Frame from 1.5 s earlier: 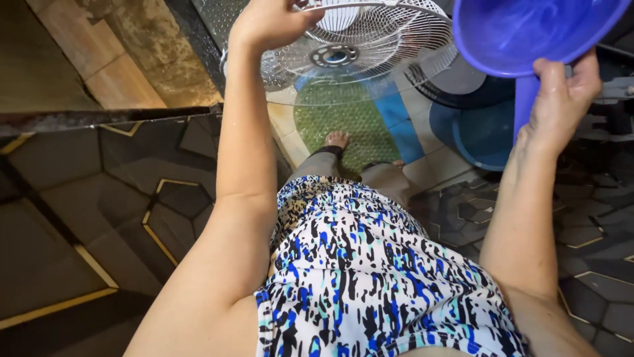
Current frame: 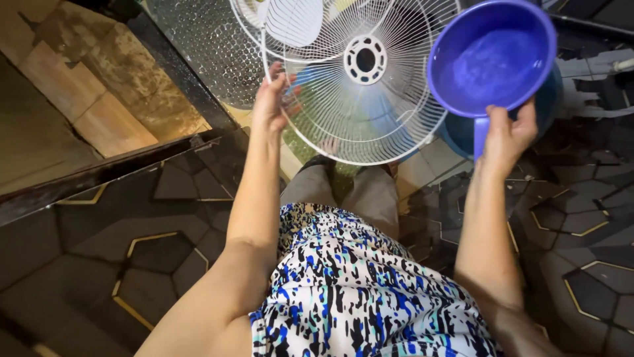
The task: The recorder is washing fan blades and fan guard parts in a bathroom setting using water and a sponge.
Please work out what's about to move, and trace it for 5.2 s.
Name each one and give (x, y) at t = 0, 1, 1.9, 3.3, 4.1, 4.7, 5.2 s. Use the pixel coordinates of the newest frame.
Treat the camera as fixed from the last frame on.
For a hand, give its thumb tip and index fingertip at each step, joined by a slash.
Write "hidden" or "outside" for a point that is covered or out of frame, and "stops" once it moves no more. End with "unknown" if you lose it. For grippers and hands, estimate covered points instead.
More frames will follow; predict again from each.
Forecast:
white wire fan guard with ring hub: (366, 60) (475, 17) outside outside outside outside outside
purple plastic water dipper: (491, 60) outside (494, 55) (501, 61) (470, 50) (489, 49) outside
left hand: (284, 75)/(282, 64) (363, 31)/(362, 15) (392, 65)/(391, 61) (375, 54)/(370, 56) (407, 62)/(374, 78) (389, 61)/(355, 68) (353, 30)/(360, 35)
right hand: (494, 107)/(515, 80) outside (499, 90)/(495, 85) (496, 98)/(496, 95) (473, 83)/(472, 80) (484, 86)/(484, 83) (432, 29)/(430, 26)

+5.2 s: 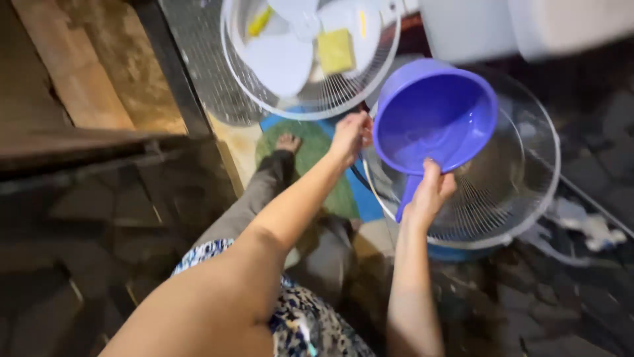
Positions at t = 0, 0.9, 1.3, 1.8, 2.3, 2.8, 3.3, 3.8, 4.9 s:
purple plastic water dipper: (434, 119) outside hidden hidden hidden hidden hidden hidden hidden
yellow and green sponge: (336, 51) (336, 51) (336, 51) (336, 51) (336, 51) (394, 19) (398, 16) (401, 10) (419, 25)
white three-blade fan propeller: (307, 26) (307, 26) (307, 26) (307, 26) (307, 26) (307, 26) (307, 26) (307, 26) (360, 1)
left hand: (363, 116)/(368, 122) (375, 77)/(384, 78) (478, 30)/outside outside outside (360, 26)/(359, 24) outside outside outside/(332, 5)
right hand: (429, 161)/(429, 156) (380, 71)/(381, 63) (487, 2)/(487, 9) outside outside (387, 14)/outside (385, 10)/outside outside outside

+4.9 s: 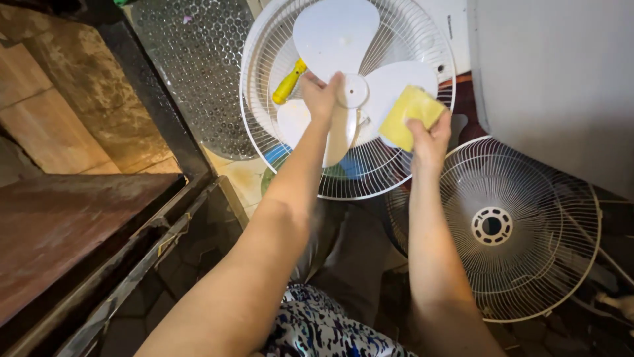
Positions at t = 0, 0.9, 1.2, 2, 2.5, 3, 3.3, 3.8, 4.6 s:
yellow and green sponge: (411, 118) (401, 92) (457, 103) (452, 146) (470, 132) (540, 133) (567, 129) (393, 168) (469, 194)
white three-blade fan propeller: (351, 90) (395, 211) (435, 245) (418, 303) (423, 325) (445, 303) (443, 281) (457, 281) (440, 352)
left hand: (340, 75)/(315, 70) (401, 197)/(405, 167) (428, 228)/(439, 185) (415, 283)/(438, 244) (434, 307)/(443, 253) (436, 268)/(462, 228) (432, 252)/(456, 222) (431, 262)/(454, 215) (431, 304)/(459, 258)
right hand: (414, 116)/(428, 101) (438, 182)/(482, 135) (477, 299)/(625, 294) outside outside outside outside outside outside

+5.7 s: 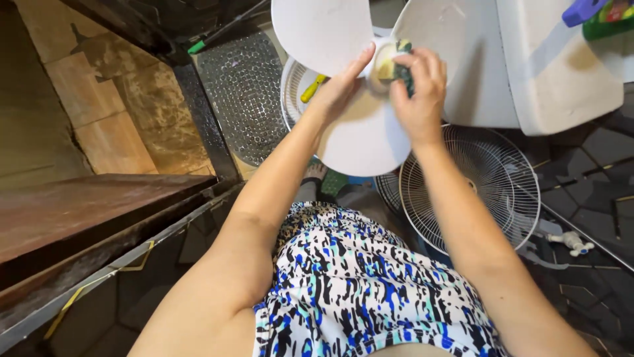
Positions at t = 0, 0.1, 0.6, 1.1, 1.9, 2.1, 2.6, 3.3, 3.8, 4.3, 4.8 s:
yellow and green sponge: (393, 63) (367, 94) (377, 93) (412, 86) (377, 94) (419, 86) (403, 96) (380, 106) (418, 83) (365, 101) (368, 98)
white three-blade fan propeller: (381, 61) (386, 50) (381, 46) (363, 31) (373, 43) (367, 53) (398, 32) (381, 44) (374, 42) (388, 49) (391, 37)
left hand: (370, 53)/(389, 54) (370, 42)/(389, 44) (361, 34)/(377, 25) (347, 29)/(353, 19) (347, 37)/(357, 28) (347, 44)/(351, 39) (367, 94)/(371, 79) (385, 57)/(371, 30) (371, 46)/(382, 43) (380, 42)/(392, 34) (384, 30)/(401, 38)
right hand: (393, 90)/(392, 71) (377, 104)/(374, 85) (389, 104)/(387, 87) (405, 103)/(405, 85) (396, 98)/(397, 82) (415, 86)/(427, 64) (394, 91)/(414, 71) (380, 94)/(374, 84) (420, 77)/(433, 59) (376, 107)/(373, 88) (380, 114)/(377, 92)

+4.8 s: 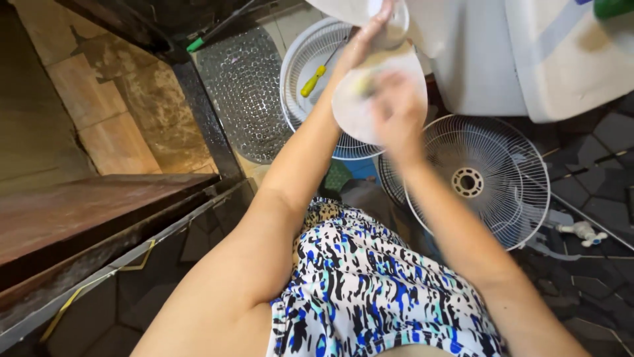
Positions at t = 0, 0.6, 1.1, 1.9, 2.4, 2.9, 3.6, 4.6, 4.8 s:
yellow and green sponge: (367, 87) (422, 95) (417, 61) (420, 92) (414, 61) (411, 50) (462, 46) (420, 89) (450, 65)
white three-blade fan propeller: (388, 20) (371, 6) (392, 29) (367, 13) (397, 42) (396, 51) (391, 87) (380, 73) (390, 80)
left hand: (381, 13)/(400, 19) (358, 2)/(389, 4) (384, 37)/(404, 33) (355, 12)/(378, 10) (397, 53)/(401, 11) (392, 70)/(405, 27) (385, 101)/(401, 66) (373, 85)/(390, 77) (387, 98)/(398, 67)
right hand: (379, 104)/(375, 80) (421, 111)/(418, 92) (418, 75)/(420, 54) (410, 121)/(405, 101) (415, 73)/(416, 52) (410, 79)/(404, 57) (458, 42)/(466, 28) (432, 98)/(434, 82) (449, 65)/(456, 53)

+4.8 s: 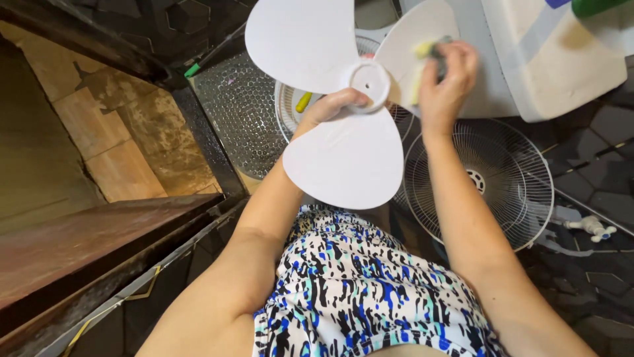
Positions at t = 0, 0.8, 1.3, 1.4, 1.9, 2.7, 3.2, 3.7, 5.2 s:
yellow and green sponge: (427, 65) (387, 63) (457, 77) (417, 68) (384, 65) (418, 70) (425, 98) (387, 92) (398, 90)
white three-blade fan propeller: (367, 84) (383, 95) (353, 85) (362, 92) (361, 86) (350, 112) (339, 96) (346, 78) (338, 42)
left hand: (364, 101)/(374, 72) (375, 111)/(378, 89) (354, 98)/(360, 67) (363, 107)/(369, 72) (355, 102)/(362, 86) (344, 129)/(363, 91) (340, 108)/(346, 75) (349, 89)/(353, 67) (339, 58)/(351, 57)
right hand: (427, 65)/(431, 54) (394, 75)/(387, 62) (469, 65)/(468, 60) (425, 67)/(424, 48) (397, 91)/(384, 51) (429, 74)/(426, 64) (434, 86)/(429, 85) (392, 103)/(378, 101) (394, 91)/(390, 84)

